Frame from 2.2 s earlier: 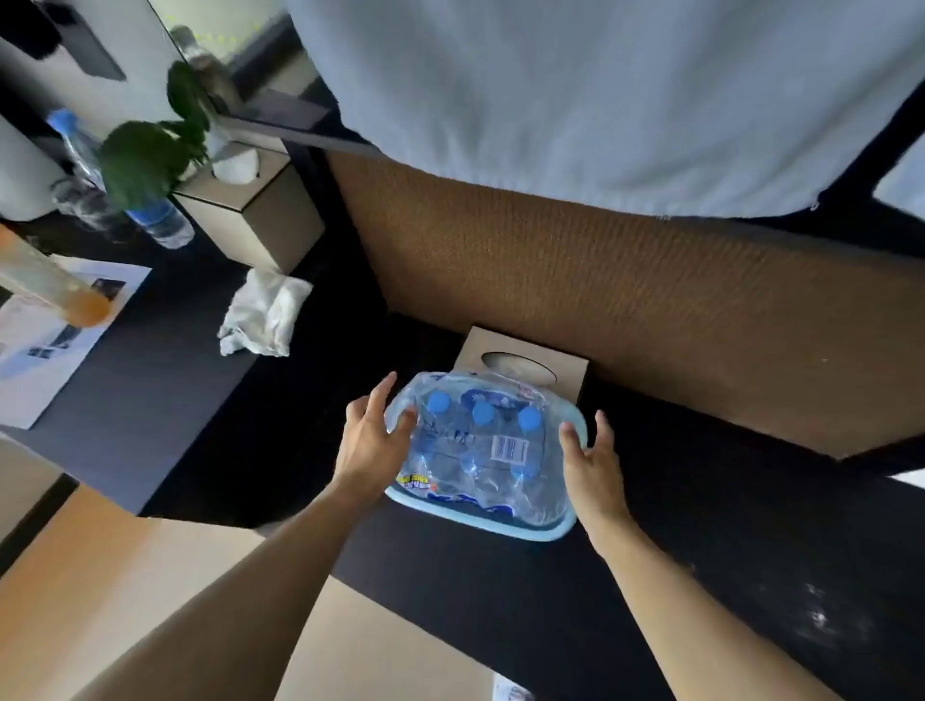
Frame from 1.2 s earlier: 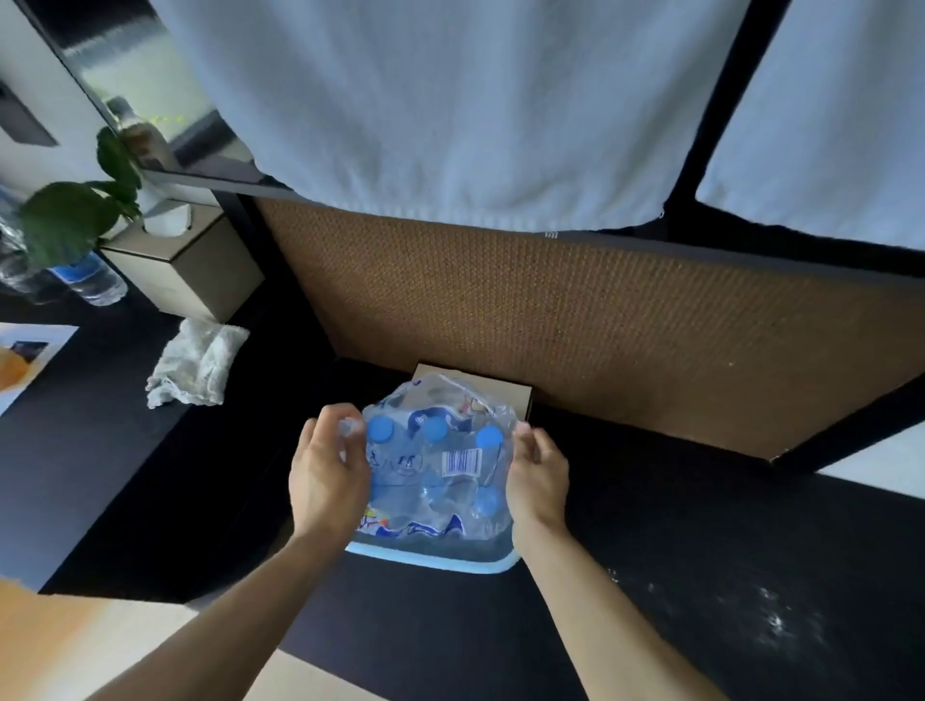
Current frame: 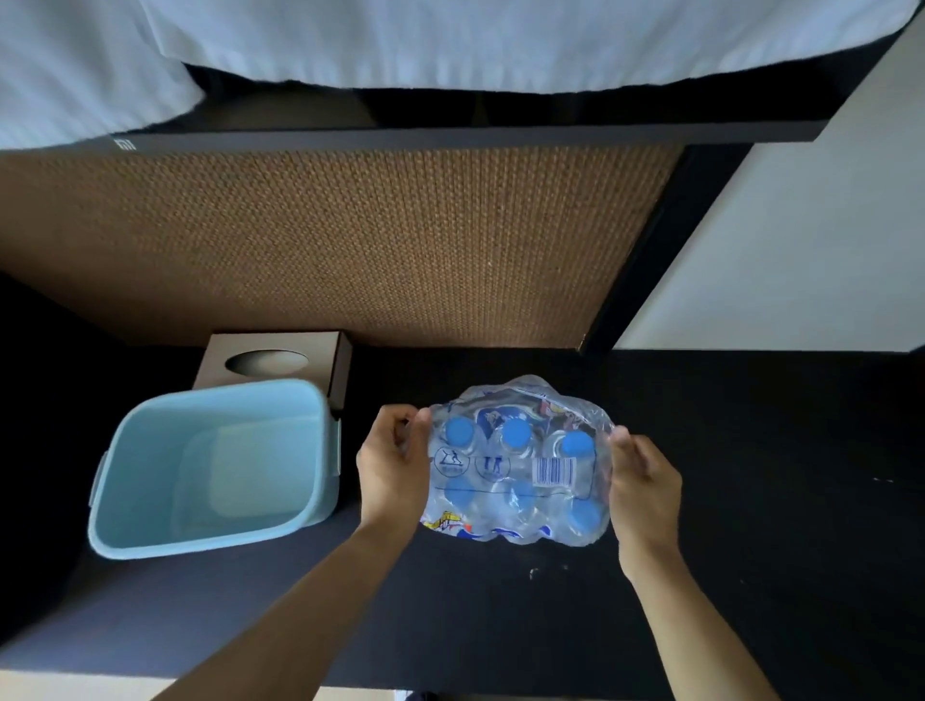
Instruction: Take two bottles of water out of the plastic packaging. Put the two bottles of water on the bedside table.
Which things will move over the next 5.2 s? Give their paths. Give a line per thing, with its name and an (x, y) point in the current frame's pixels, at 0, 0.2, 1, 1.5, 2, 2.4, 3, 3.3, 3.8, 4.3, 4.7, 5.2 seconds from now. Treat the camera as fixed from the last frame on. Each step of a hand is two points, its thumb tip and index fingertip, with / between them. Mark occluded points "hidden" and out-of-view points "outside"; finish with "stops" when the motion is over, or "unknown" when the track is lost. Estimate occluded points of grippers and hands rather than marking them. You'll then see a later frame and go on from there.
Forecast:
water bottle with blue cap: (457, 502) (455, 500) hidden hidden outside hidden hidden hidden hidden hidden hidden hidden
left hand: (420, 412)/(422, 427) (418, 424)/(419, 440) (479, 448)/(463, 410) (478, 446)/(467, 422) unknown
right hand: (617, 429)/(605, 467) (617, 437)/(596, 459) (498, 455)/(526, 437) (495, 449)/(525, 440) unknown

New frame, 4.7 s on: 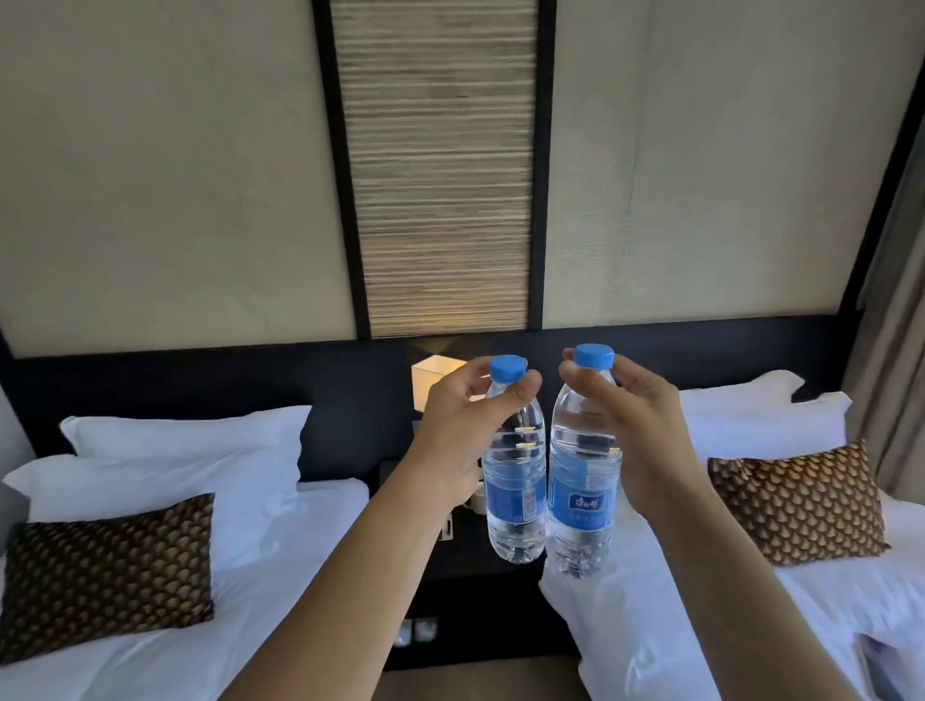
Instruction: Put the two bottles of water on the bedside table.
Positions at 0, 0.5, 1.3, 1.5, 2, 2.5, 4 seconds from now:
water bottle with blue cap: (513, 463) (509, 372) (512, 460) (506, 467) stops
water bottle with blue cap: (585, 463) (537, 363) (527, 454) (522, 465) stops
left hand: (538, 375)/(522, 364) (525, 338)/(520, 335) (519, 443)/(519, 441) (514, 450)/(512, 448) (513, 444)/(509, 443) (514, 457)/(507, 445) (508, 458)/(505, 441)
right hand: (564, 368)/(557, 360) (526, 327)/(532, 327) (521, 436)/(524, 436) (517, 447)/(519, 448) (516, 443)/(517, 439) (514, 448)/(522, 440) (517, 452)/(523, 440)

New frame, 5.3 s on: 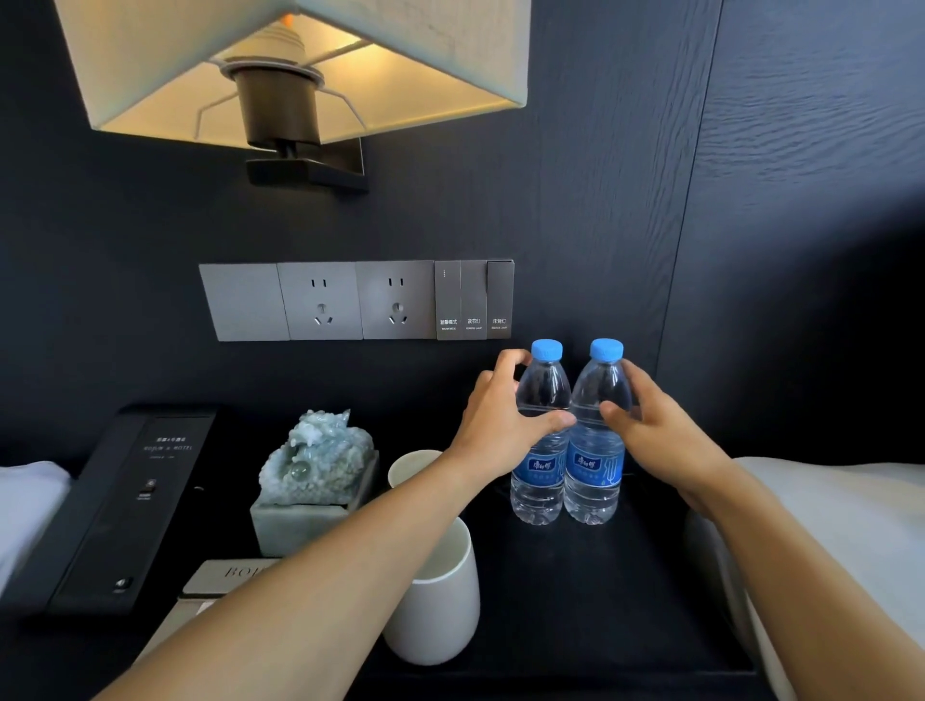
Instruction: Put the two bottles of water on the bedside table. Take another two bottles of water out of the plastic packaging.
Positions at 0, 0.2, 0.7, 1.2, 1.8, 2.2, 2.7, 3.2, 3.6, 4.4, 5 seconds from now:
left hand: (571, 415)/(535, 355) (571, 416)/(540, 354) (567, 412)/(524, 361) outside unknown
right hand: (604, 407)/(600, 362) (600, 412)/(610, 366) (622, 411)/(662, 373) outside unknown

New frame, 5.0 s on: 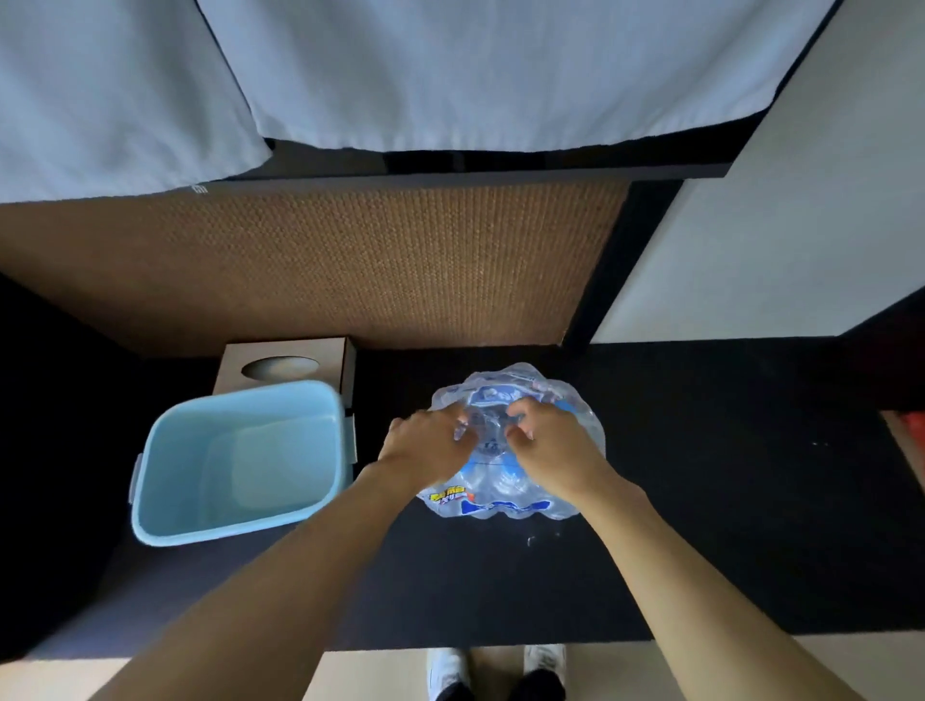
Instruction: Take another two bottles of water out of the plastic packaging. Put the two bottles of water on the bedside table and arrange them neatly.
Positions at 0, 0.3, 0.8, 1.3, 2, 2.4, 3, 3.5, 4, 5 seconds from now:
plastic-wrapped pack of water bottles: (509, 447) (509, 442) (516, 466) (516, 466) (516, 466) (516, 466) hidden hidden hidden hidden
water bottle with blue cap: (465, 480) (465, 480) (463, 477) (463, 483) (522, 360) hidden hidden hidden hidden hidden
water bottle with blue cap: (510, 477) (510, 477) (503, 478) (509, 474) (580, 388) hidden hidden hidden hidden hidden
left hand: (474, 427)/(471, 423) (463, 418)/(468, 427) (470, 482)/(456, 444) (486, 487)/(464, 441) (573, 339)/(527, 322) unknown
right hand: (512, 422)/(508, 411) (504, 424)/(509, 433) (489, 473)/(513, 452) (500, 453)/(512, 454) (587, 336)/(606, 337) unknown

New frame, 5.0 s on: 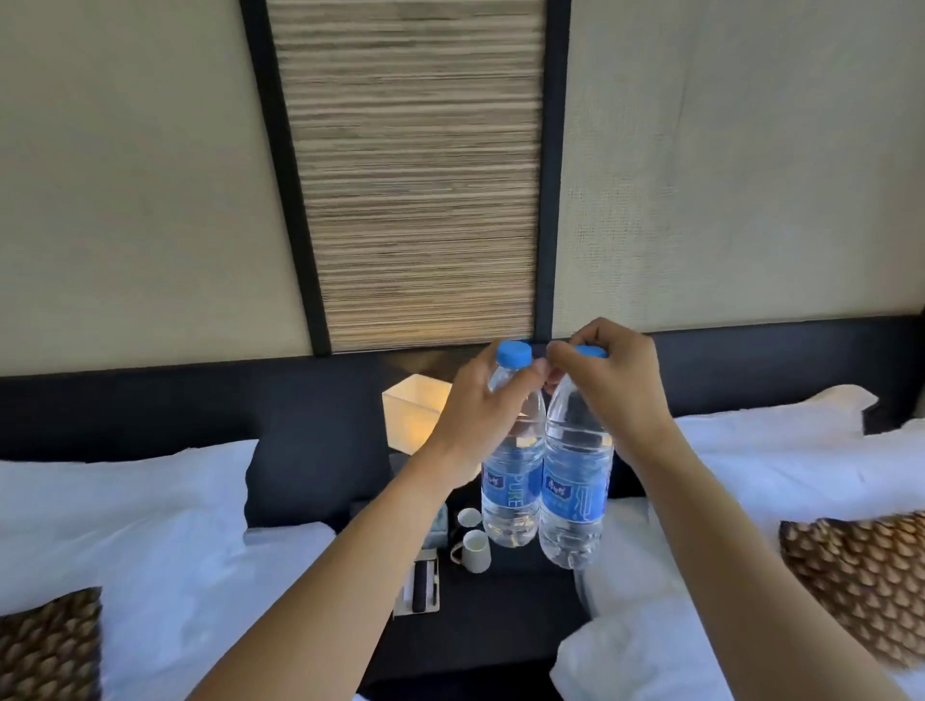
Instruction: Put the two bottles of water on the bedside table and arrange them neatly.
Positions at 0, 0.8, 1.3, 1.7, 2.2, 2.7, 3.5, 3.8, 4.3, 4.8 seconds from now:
water bottle with blue cap: (513, 448) (514, 528) (506, 521) stops
water bottle with blue cap: (578, 463) (535, 531) (525, 520) stops
left hand: (542, 361)/(539, 368) (529, 503)/(525, 505) (513, 496)/(511, 499) (514, 495)/(509, 489) (510, 513)/(505, 489) (513, 509)/(505, 489) (515, 509)/(504, 496) stops
right hand: (550, 352)/(564, 364) (530, 490)/(536, 498) (517, 483)/(523, 491) (516, 488)/(521, 487) (515, 509)/(521, 484) stops

